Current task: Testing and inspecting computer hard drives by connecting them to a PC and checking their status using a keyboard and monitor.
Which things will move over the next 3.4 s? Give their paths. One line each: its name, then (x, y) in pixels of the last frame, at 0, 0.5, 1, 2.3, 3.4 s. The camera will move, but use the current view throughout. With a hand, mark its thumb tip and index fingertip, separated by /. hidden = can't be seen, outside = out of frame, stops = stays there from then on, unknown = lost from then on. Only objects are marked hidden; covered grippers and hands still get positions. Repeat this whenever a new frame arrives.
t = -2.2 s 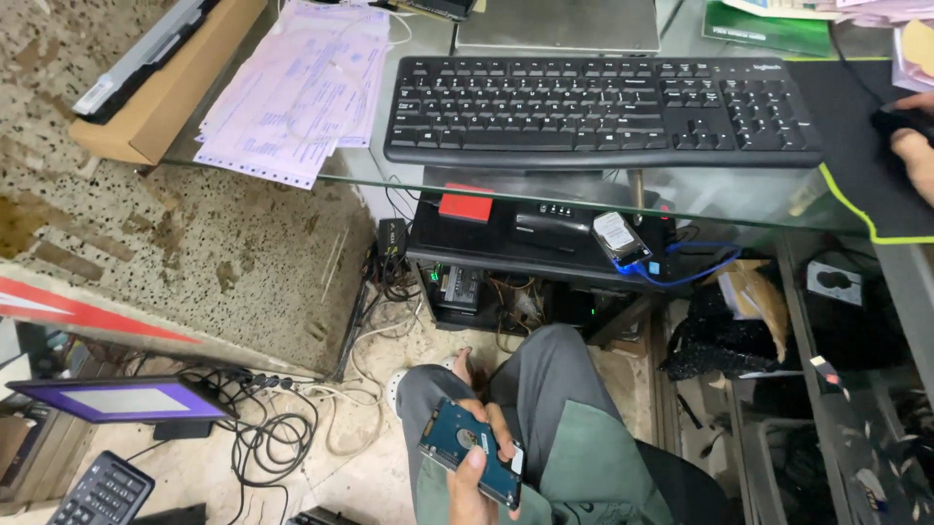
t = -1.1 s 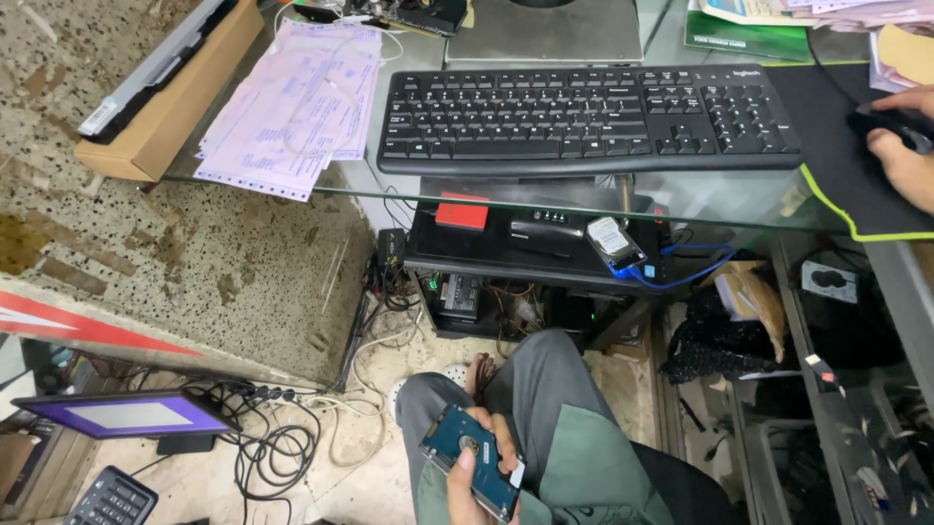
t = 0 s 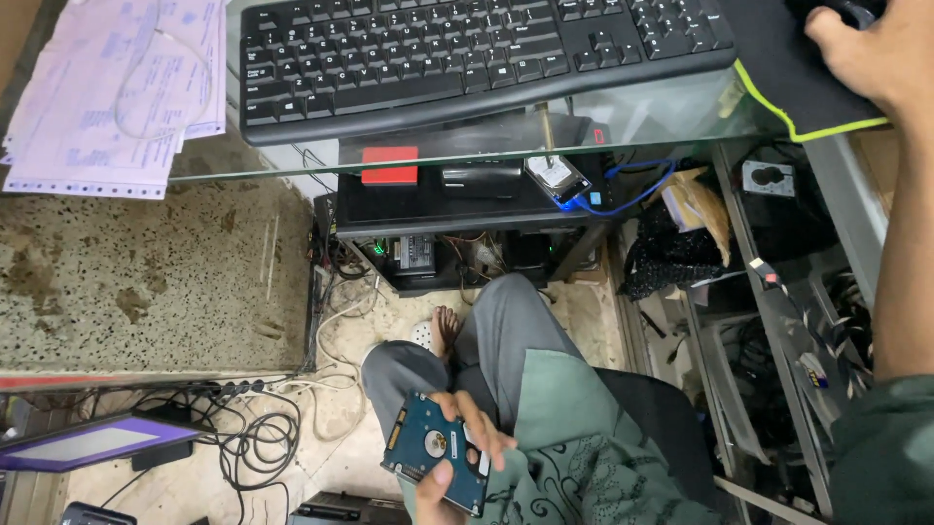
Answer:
hard drive with blue circuit board: (436, 451) (446, 453) (451, 435) (551, 177) (555, 169)
blue USB-to-SATA adapter cable: (619, 209) (619, 209) (619, 209) (635, 210) (654, 243)
left hand: (444, 456)/(455, 419) (451, 465)/(465, 422) (490, 447)/(471, 412) (571, 224)/(553, 165) (578, 204)/(557, 162)

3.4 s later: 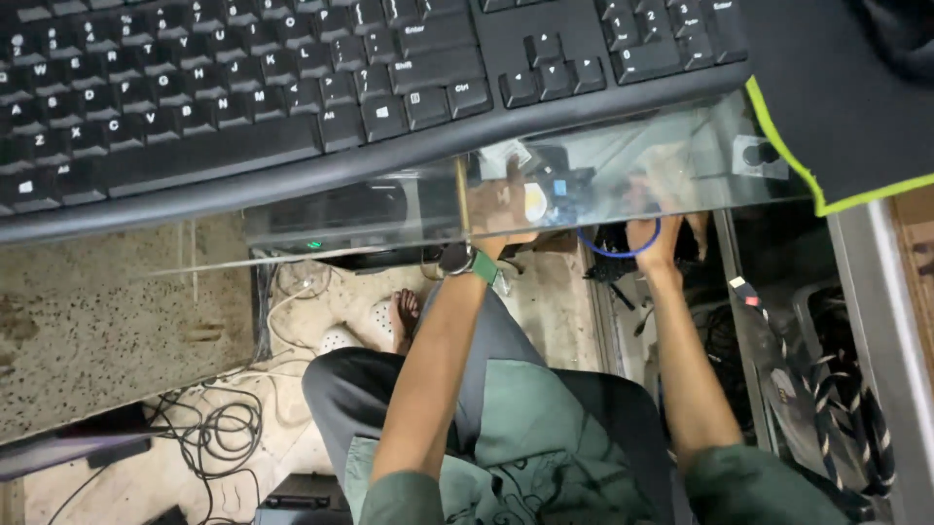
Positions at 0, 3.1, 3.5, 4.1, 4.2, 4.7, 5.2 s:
hard drive with blue circuit board: (508, 166) (500, 195) (500, 195) (500, 195) (500, 195) hidden hidden
blue USB-to-SATA adapter cable: (620, 254) (559, 272) (559, 272) (559, 272) hidden hidden hidden
left hand: (537, 203)/(510, 156) outside outside outside outside outside outside

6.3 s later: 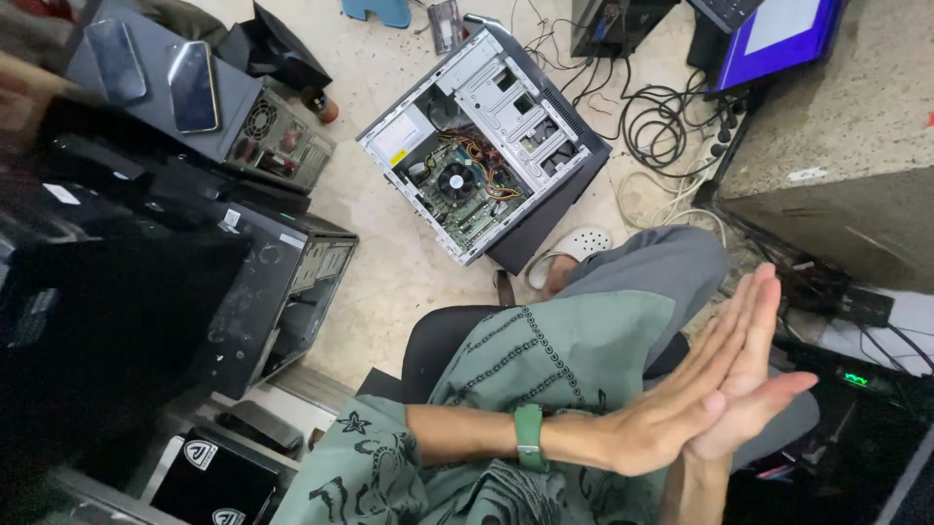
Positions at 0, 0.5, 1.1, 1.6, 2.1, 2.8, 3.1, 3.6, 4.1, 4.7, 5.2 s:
left hand: (734, 388)/(755, 308) (607, 279)/(595, 218) (604, 287)/(617, 273) (504, 300)/(523, 293) (521, 357)/(540, 348) (675, 504)/(686, 494) (641, 519)/(648, 463) (582, 436)/(574, 328) (403, 163)/(405, 151) (364, 59)/(363, 67) (345, 68)/(349, 71)
right hand: (599, 386)/(623, 299) (592, 369)/(587, 275) (561, 402)/(564, 316) (600, 311)/(632, 326) (551, 395)/(592, 428) (594, 453)/(542, 424) (575, 417)/(513, 389) (565, 372)/(483, 343) (432, 194)/(416, 203) (269, 16)/(269, 26) (278, 50)/(277, 51)

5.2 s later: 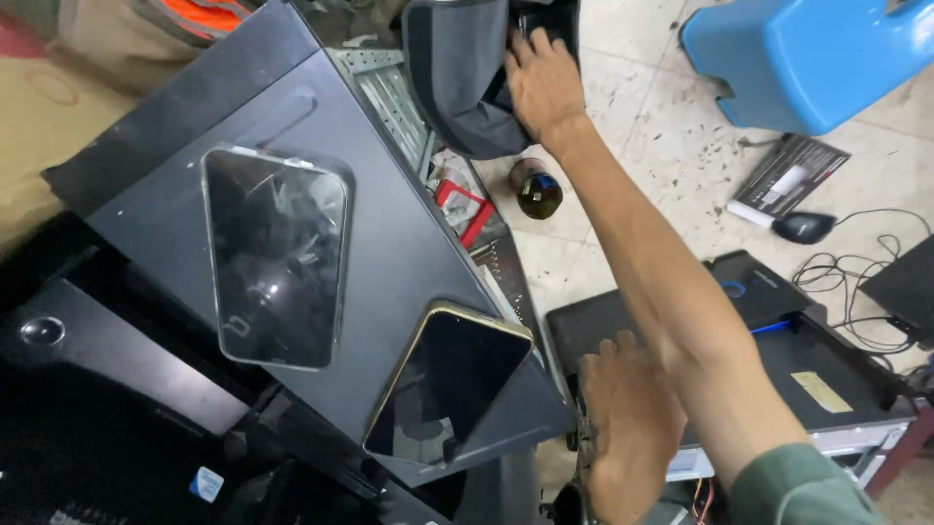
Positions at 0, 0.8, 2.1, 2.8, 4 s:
black drive enclosure tray: hidden hidden (858, 368) outside outside
black drive enclosure sliding cover: hidden hidden (865, 369) outside outside
left hand: (664, 379)/(655, 355) (681, 366)/(649, 326) (753, 465)/(759, 452) outside outside
right hand: (516, 69)/(507, 52) (545, 101)/(529, 10) (835, 435)/(933, 347) outside outside

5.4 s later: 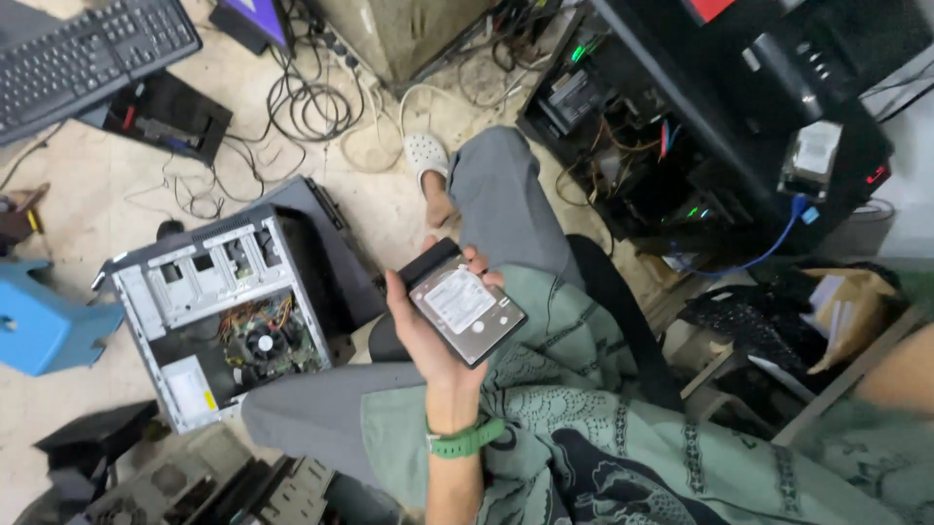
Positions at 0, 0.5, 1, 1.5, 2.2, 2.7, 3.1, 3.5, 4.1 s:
black drive enclosure tray: (460, 300) (505, 304) (531, 310) (529, 310) (557, 329) (539, 335) (488, 317) (463, 319) (458, 318)
silver hard drive with white label: (467, 306) (514, 314) (537, 316) (533, 319) (554, 337) (534, 347) (494, 318) (476, 324) (477, 326)
left hand: (391, 270)/(436, 241) (441, 266)/(485, 245) (470, 265)/(516, 252) (472, 267)/(518, 260) (491, 280)/(542, 274) (495, 285)/(530, 295) (442, 290)/(450, 273) (429, 296)/(440, 287) (408, 318)/(430, 280)

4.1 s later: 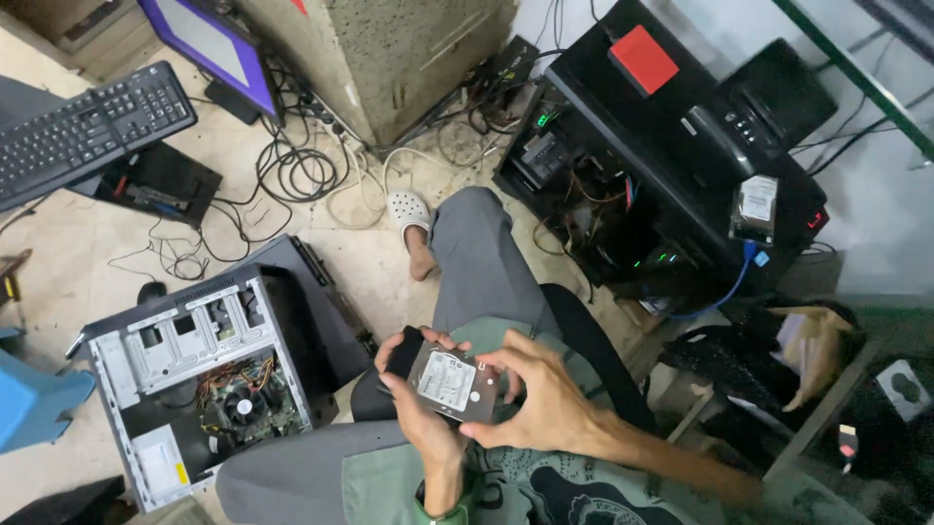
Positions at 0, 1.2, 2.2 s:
black drive enclosure tray: (435, 376) (357, 394) (363, 387)
left hand: (386, 378)/(407, 340) (298, 392)/(302, 355) (306, 373)/(320, 336)
right hand: (469, 430)/(478, 361) outside unknown

